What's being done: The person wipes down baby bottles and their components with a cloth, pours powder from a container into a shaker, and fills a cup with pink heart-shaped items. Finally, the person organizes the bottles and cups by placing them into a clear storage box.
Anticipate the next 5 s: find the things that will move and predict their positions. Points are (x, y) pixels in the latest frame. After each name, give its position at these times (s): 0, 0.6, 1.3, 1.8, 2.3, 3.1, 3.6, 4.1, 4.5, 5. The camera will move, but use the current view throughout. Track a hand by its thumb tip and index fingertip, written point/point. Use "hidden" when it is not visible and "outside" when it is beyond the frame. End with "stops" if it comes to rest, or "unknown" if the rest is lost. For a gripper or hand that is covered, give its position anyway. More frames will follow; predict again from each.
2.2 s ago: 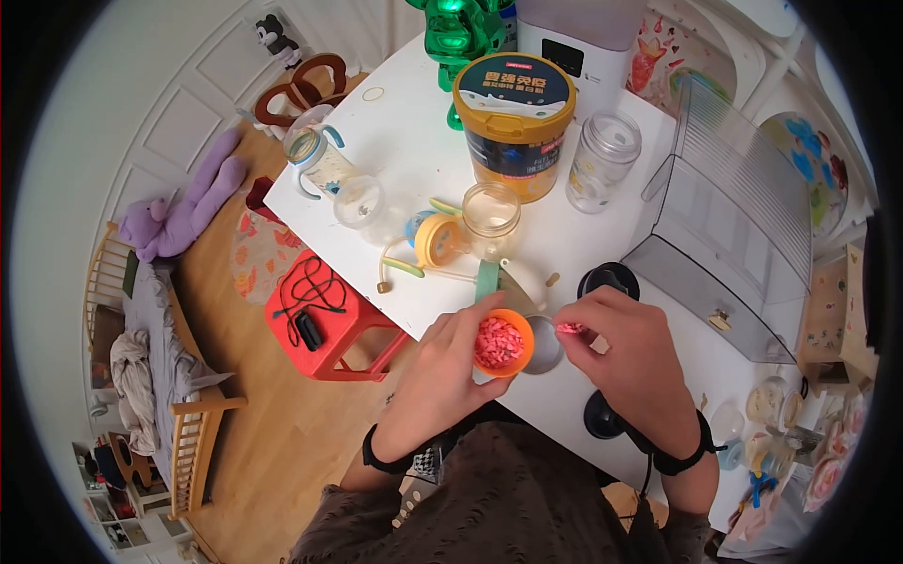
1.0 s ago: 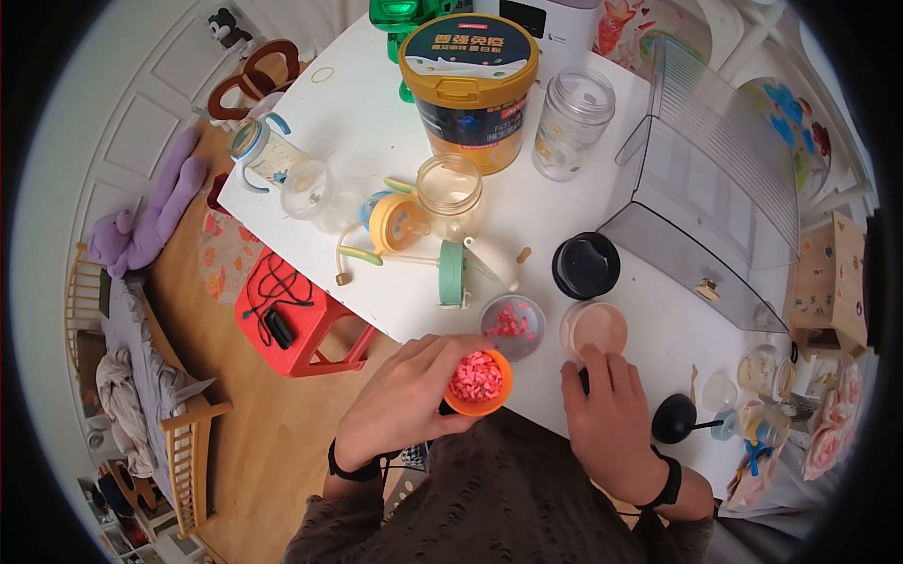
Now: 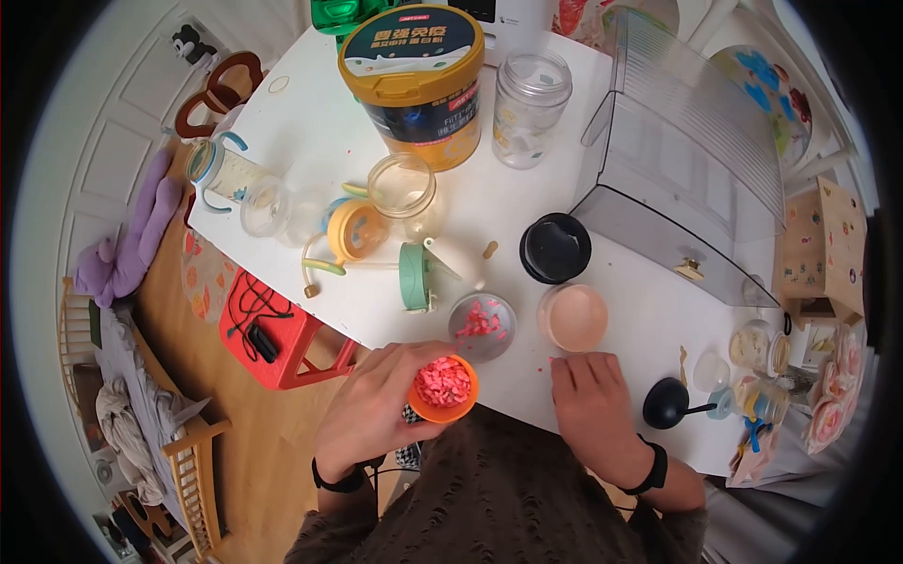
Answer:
orange plastic cup: (443, 388) (445, 385) (447, 381) (444, 382) (438, 385) (446, 378) (447, 373) (446, 349) (449, 337) (425, 310)
bunch of pink heart-shaped pieces: (443, 382) (445, 379) (447, 375) (446, 375) (439, 378) (446, 372) (441, 369) (445, 351) (447, 337) (421, 310)
right hand: (560, 385)/(564, 373) (550, 391)/(554, 378) (555, 386)/(556, 371) (547, 397)/(548, 383) (550, 376)/(542, 341) (536, 378)/(542, 374) (474, 400)/(461, 362) (461, 368)/(450, 343) (477, 348)/(465, 321) (487, 342)/(479, 321)

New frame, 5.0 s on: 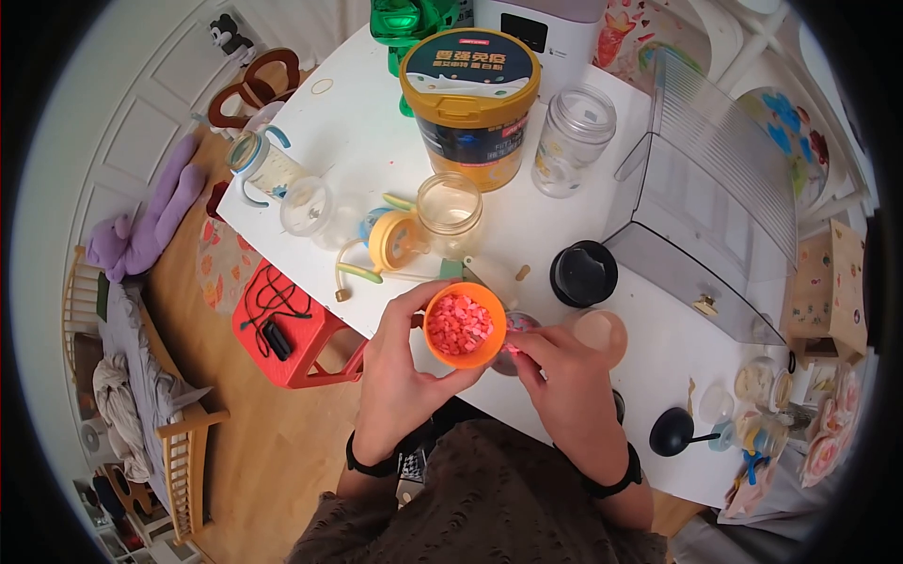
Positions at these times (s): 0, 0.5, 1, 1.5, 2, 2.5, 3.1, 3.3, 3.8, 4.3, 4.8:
orange plastic cup: (464, 324) (460, 328) (463, 333) (464, 340) (470, 345) (482, 362) (472, 339) (446, 329) (465, 338) (485, 346) (548, 368)
bunch of pink heart-shaped pieces: (460, 324) (456, 328) (458, 332) (459, 339) (464, 340) (465, 339) (467, 339) (441, 331) (460, 337) (480, 345) (548, 367)
left hand: (485, 354)/(439, 285) (481, 358)/(435, 289) (485, 366)/(441, 294) (485, 380)/(442, 298) (481, 377)/(457, 302) (494, 387)/(498, 319) (482, 369)/(455, 300) (466, 361)/(423, 294) unknown
right hand: (517, 360)/(512, 339) (516, 356)/(519, 338) (523, 354)/(523, 335) (518, 369)/(506, 346) (535, 362)/(532, 328) (502, 379)/(493, 348) (527, 350)/(526, 333) (531, 347)/(532, 332) (534, 349)/(531, 333) (617, 351)/(614, 335) (600, 396)/(597, 368)

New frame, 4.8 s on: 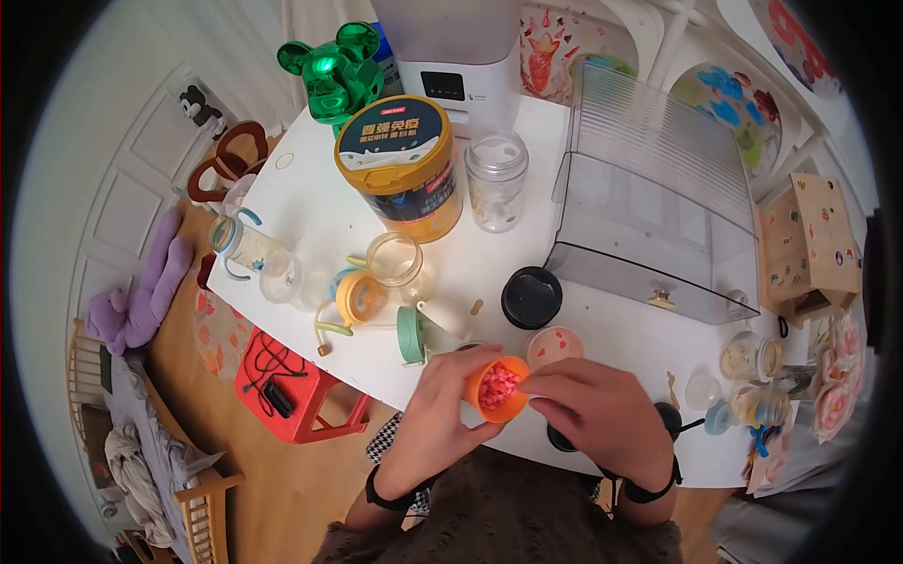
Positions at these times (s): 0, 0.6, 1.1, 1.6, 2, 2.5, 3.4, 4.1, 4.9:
orange plastic cup: (498, 388) (518, 377) (506, 351) (485, 351) (499, 360) (521, 375) (494, 351) (488, 350) (515, 360)
bunch of pink heart-shaped pieces: (498, 386) (501, 368) (503, 353) (481, 352) (496, 358) (494, 356) (490, 353) (485, 353) (512, 360)
left hand: (501, 413)/(492, 352) (533, 407)/(525, 339) (530, 382)/(495, 322) (508, 377)/(464, 321) (515, 387)/(487, 327) (528, 402)/(522, 339) (520, 378)/(475, 323) (513, 376)/(465, 319) (537, 390)/(501, 326)
right hand: (547, 405)/(536, 380) (536, 392)/(522, 376) (573, 357)/(571, 339) (559, 367)/(552, 351) (568, 365)/(562, 352) (534, 400)/(526, 383) (568, 366)/(561, 352) (569, 361)/(558, 351) (579, 371)/(579, 352)

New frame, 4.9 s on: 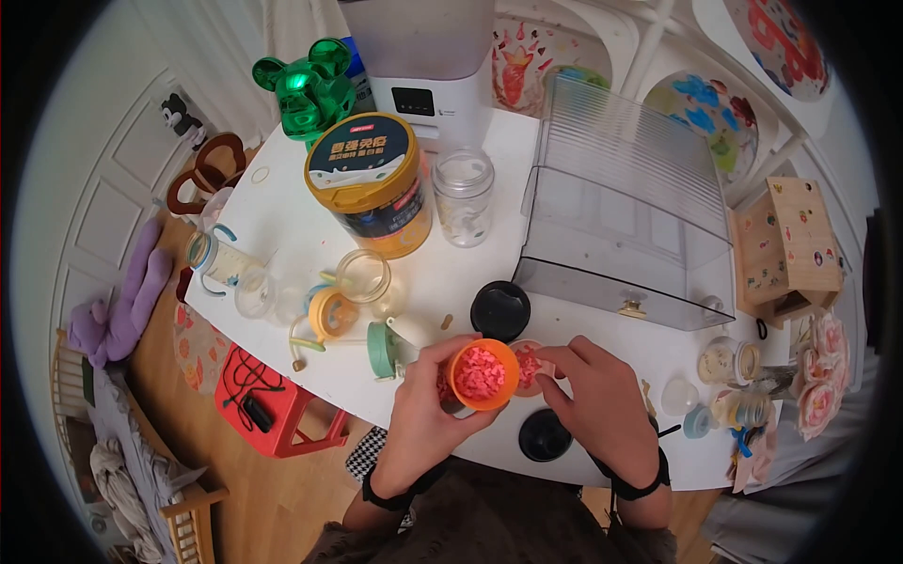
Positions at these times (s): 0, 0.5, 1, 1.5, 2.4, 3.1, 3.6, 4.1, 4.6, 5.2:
orange plastic cup: (483, 374) (497, 383) (491, 372) (462, 359) (460, 364) (467, 371) (486, 376) (469, 358) (460, 360) (465, 332)
bunch of pink heart-shaped pieces: (480, 374) (473, 370) (468, 366) (461, 362) (461, 368) (466, 368) (466, 363) (466, 359) (457, 363) (463, 337)
left hand: (505, 403)/(467, 341) (513, 413)/(513, 345) (513, 405)/(494, 339) (482, 384)/(445, 328) (480, 389)/(442, 331) (489, 396)/(454, 335) (498, 408)/(492, 338) (481, 381)/(455, 325) (478, 386)/(444, 329) (469, 364)/(453, 295)
right hand: (547, 383)/(547, 364) (524, 403)/(504, 383) (507, 385)/(505, 373) (536, 376)/(529, 360) (529, 374)/(524, 357) (538, 383)/(529, 360) (503, 392)/(492, 376) (547, 373)/(541, 359) (540, 371)/(538, 361) (536, 342)/(532, 321)

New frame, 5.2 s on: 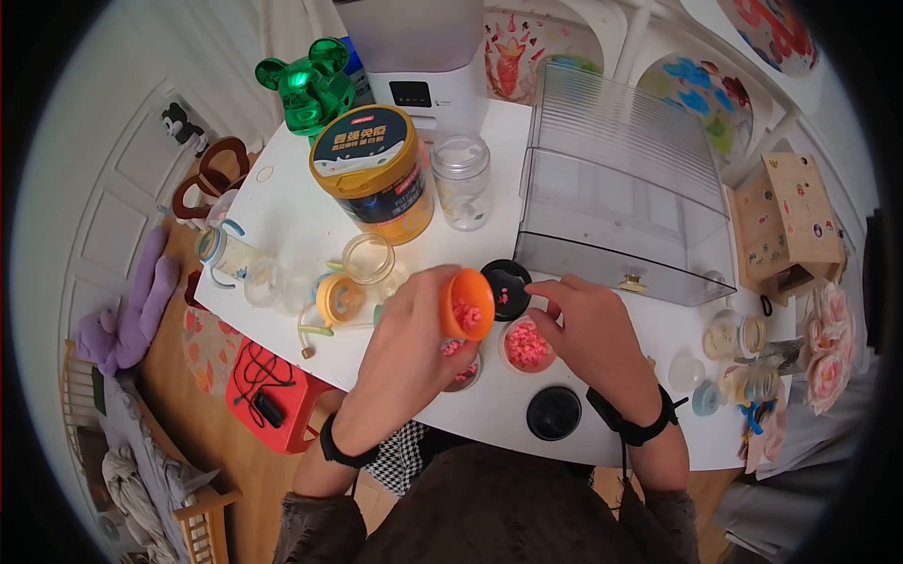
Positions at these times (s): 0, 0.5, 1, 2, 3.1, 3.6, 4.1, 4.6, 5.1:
orange plastic cup: (467, 305) (493, 284) (484, 296) (502, 304) (453, 317) (462, 317) (490, 298) (448, 327) (356, 371)
bunch of pink heart-shaped pieces: (467, 314) (487, 313) (505, 312) stops
left hand: (472, 337)/(453, 268) (492, 310)/(483, 254) (492, 325)/(498, 259) (490, 335)/(515, 281) (446, 351)/(462, 279) (461, 349)/(454, 278) (480, 330)/(502, 267) (464, 361)/(435, 284) (384, 376)/(293, 353)
right hand: (538, 314)/(533, 295) (550, 330)/(536, 300) (552, 360)/(530, 330) (564, 345)/(536, 314) (528, 342)/(514, 316) (539, 333)/(529, 302) (582, 342)/(576, 312) (604, 393)/(600, 356) (592, 389)/(586, 361)

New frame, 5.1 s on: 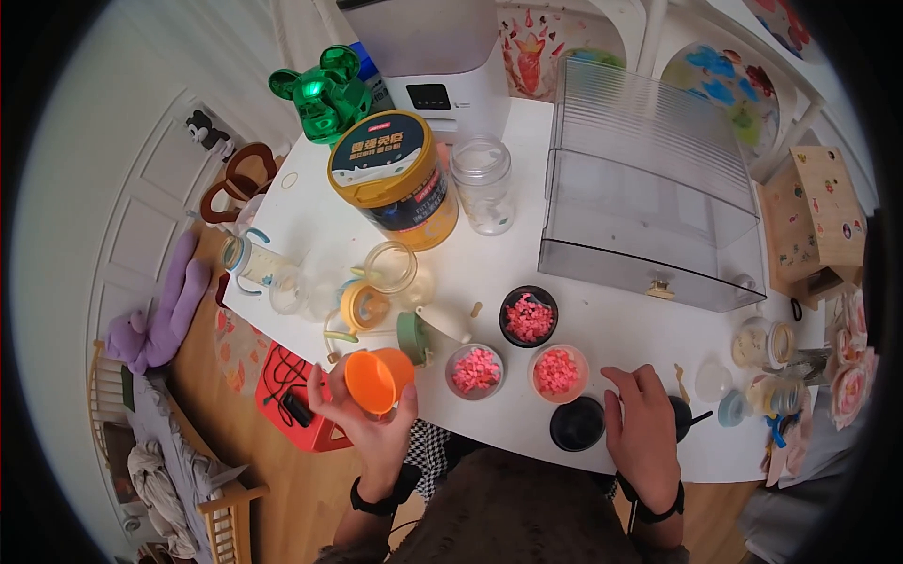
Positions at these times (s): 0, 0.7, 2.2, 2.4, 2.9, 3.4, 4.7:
orange plastic cup: (377, 379) (290, 341) (330, 241) stops
small grey round container: (476, 371) (476, 371) (476, 371) (476, 371) (477, 371) (498, 388) (550, 402)
small peach-pink round container: (559, 374) (559, 374) (559, 374) (553, 372) (566, 369) (573, 373) (589, 390)
left hand: (405, 385)/(315, 362) (309, 345)/(258, 321) (389, 371)/(360, 292) (465, 424)/(450, 344) (471, 403)/(467, 334) (510, 421)/(495, 347) (567, 431)/(569, 347)
right hand: (615, 401)/(609, 372) (619, 382)/(610, 356) (550, 393)/(582, 340) (540, 414)/(572, 345) (566, 403)/(578, 334) (567, 411)/(588, 328) (572, 435)/(611, 352)

